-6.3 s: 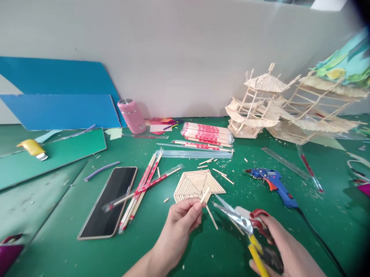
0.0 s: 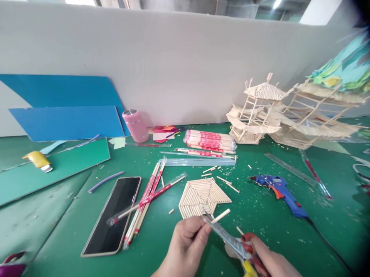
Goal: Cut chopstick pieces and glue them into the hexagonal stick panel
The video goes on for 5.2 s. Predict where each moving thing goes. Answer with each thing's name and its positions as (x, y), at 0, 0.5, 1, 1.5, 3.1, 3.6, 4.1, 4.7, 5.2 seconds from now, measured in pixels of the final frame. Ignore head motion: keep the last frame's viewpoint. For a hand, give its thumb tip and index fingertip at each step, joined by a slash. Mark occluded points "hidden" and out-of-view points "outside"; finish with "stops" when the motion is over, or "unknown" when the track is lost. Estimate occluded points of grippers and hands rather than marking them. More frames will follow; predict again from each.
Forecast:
scissors with red and yellow handles: hidden hidden (241, 244) (242, 246) hidden (261, 238) (272, 218) stops
wooden chopstick piece: (221, 216) (220, 215) (218, 210) (219, 212) (221, 216) (201, 197) (225, 219) (216, 222) (217, 225)
left hand: (212, 226)/(217, 240) (209, 227)/(211, 242) (211, 221)/(211, 239) (211, 221)/(213, 233) (211, 225)/(218, 239) (199, 210)/(204, 224) (214, 226)/(218, 235) (210, 226)/(213, 236) (209, 217)/(211, 233)

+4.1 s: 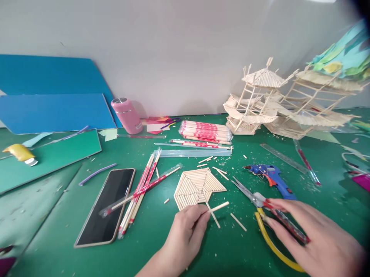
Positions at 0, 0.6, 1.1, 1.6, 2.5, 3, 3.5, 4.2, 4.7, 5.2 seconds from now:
wooden chopstick piece: (219, 207) (210, 211) (211, 213) (225, 203) (228, 198) hidden hidden hidden hidden hidden
left hand: (208, 214)/(212, 223) (204, 214)/(207, 224) (203, 206)/(205, 220) (205, 204)/(209, 208) (205, 228)/(208, 221) (193, 203)/(198, 202) (193, 204)/(199, 205) (197, 206)/(200, 205) stops
right hand: (268, 222)/(269, 205) (215, 212)/(209, 213) (218, 214)/(217, 228) (230, 202)/(226, 200) (212, 230)/(212, 236) (211, 204)/(208, 210) (210, 203)/(207, 209) (208, 205)/(207, 208) (214, 204)/(212, 200) (213, 205)/(211, 207)

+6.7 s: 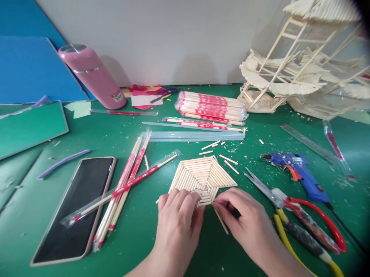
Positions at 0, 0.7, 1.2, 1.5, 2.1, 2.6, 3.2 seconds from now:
left hand: (198, 205)/(202, 205) (199, 203)/(205, 208) (198, 204)/(202, 200) (198, 205)/(202, 199) (200, 209)/(204, 205) (186, 222)/(198, 214) (207, 208)/(211, 211)
right hand: (218, 204)/(218, 210) (220, 205)/(217, 206) (222, 206)/(217, 203) (223, 205)/(219, 204) (241, 209)/(243, 203) (345, 217)/(319, 220) (326, 200)/(337, 180)

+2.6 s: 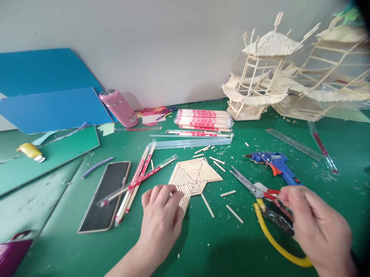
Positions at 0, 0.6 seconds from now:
left hand: (176, 202)/(186, 198) (195, 196)/(198, 199)
right hand: (291, 194)/(280, 201) (290, 187)/(302, 171)

